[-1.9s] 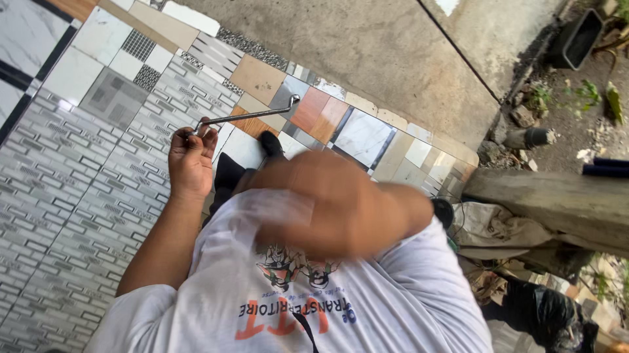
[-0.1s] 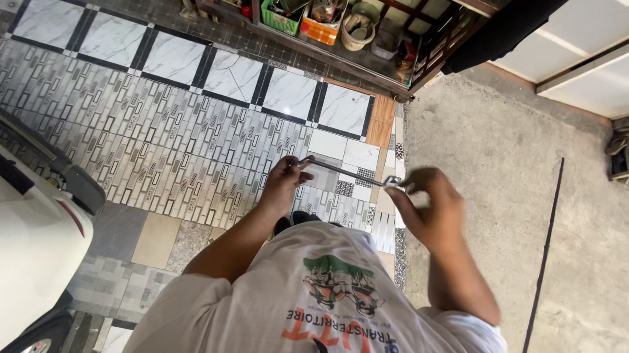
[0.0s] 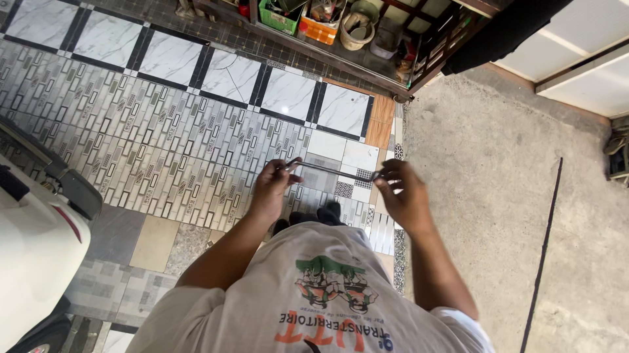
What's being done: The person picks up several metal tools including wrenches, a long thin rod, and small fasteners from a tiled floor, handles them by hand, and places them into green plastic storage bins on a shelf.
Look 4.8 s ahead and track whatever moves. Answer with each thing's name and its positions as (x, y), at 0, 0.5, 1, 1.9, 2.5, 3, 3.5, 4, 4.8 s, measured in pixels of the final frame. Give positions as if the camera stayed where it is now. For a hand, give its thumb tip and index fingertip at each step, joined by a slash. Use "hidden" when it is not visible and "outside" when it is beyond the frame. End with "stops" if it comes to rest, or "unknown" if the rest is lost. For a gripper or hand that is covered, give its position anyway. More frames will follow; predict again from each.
chrome offset ring wrench: (334, 172) (294, 93) (307, 2) outside outside outside outside stops
left hand: (286, 169)/(287, 168) (255, 105)/(255, 101) (264, 7)/(263, 5) outside outside outside outside outside outside
right hand: (375, 177)/(383, 165) (329, 100)/(330, 86) (343, 6)/outside outside outside outside outside outside (422, 12)/(440, 30)

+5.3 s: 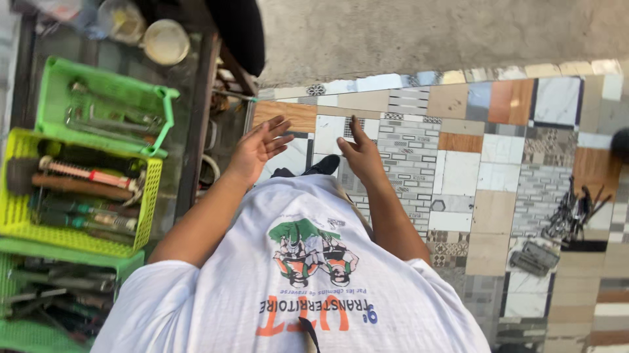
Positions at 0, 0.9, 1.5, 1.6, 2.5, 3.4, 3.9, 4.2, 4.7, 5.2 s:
left hand: (264, 123)/(282, 118) (422, 53)/(428, 69) outside/(473, 18) outside/(473, 25) (628, 78)/(608, 96) outside outside outside outside outside
right hand: (341, 139)/(358, 116) (444, 128)/(457, 124) (486, 73)/(502, 77) (492, 78)/(508, 84) (577, 159)/(582, 167) outside outside outside outside outside

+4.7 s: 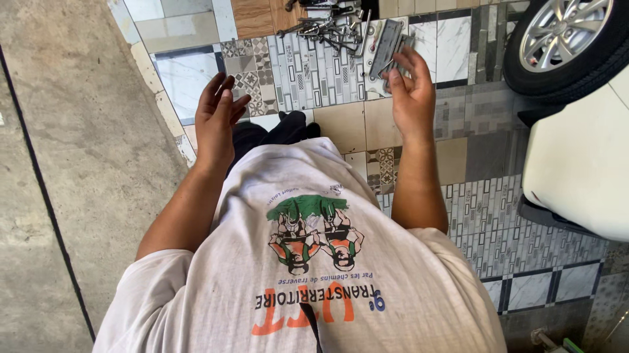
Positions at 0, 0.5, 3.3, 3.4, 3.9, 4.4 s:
thin metal hex key: hidden hidden (309, 38) (313, 27) outside outside
left hand: (225, 91)/(220, 73) outside (291, 50)/(290, 51) (292, 36)/(292, 34) outside outside
right hand: (391, 72)/(404, 48) (378, 19)/(393, 2) (334, 23)/(330, 26) (343, 10)/(335, 16) outside (348, 62)/(350, 47)

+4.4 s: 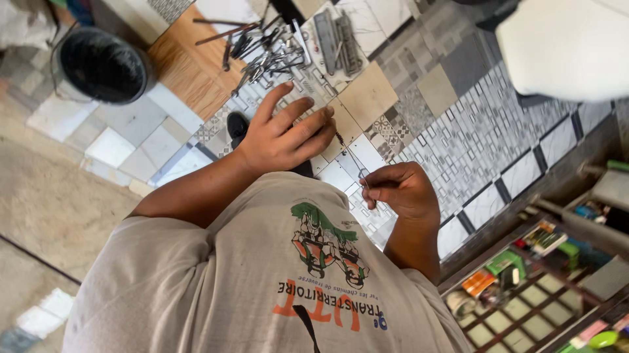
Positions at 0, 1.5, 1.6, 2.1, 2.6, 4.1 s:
thin metal hex key: (352, 157) (521, 303) (525, 298) (521, 311) (541, 338) outside
left hand: (330, 126)/(332, 129) (536, 302)/(543, 305) (542, 298)/(546, 301) (539, 307)/(543, 307) (555, 337)/(558, 338) outside
right hand: (374, 197)/(366, 182) (498, 309)/(503, 308) (500, 304)/(505, 303) (500, 310)/(501, 309) (519, 339)/(523, 339) outside

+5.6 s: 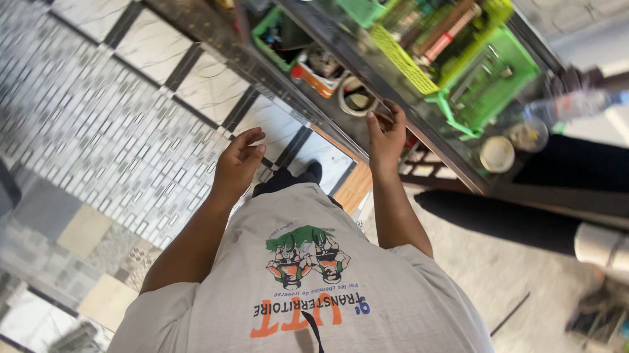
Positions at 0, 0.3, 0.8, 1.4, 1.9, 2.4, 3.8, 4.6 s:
left hand: (263, 149)/(260, 131) (179, 184)/(175, 170) (112, 282)/(111, 270) outside/(80, 348) outside outside outside outside
right hand: (369, 114)/(385, 101) (285, 116)/(294, 95) (142, 183)/(132, 161) outside outside outside outside outside

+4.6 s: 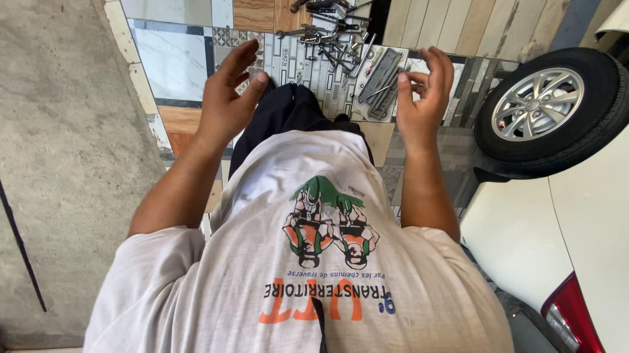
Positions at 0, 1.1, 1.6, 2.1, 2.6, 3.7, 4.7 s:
large silver hex key: hidden hidden hidden hidden (354, 58) (271, 140) (68, 311)
left hand: (266, 76)/(253, 42) (295, 34)/(295, 36) unknown
right hand: (404, 75)/(426, 49) (360, 67)/(365, 61) unknown

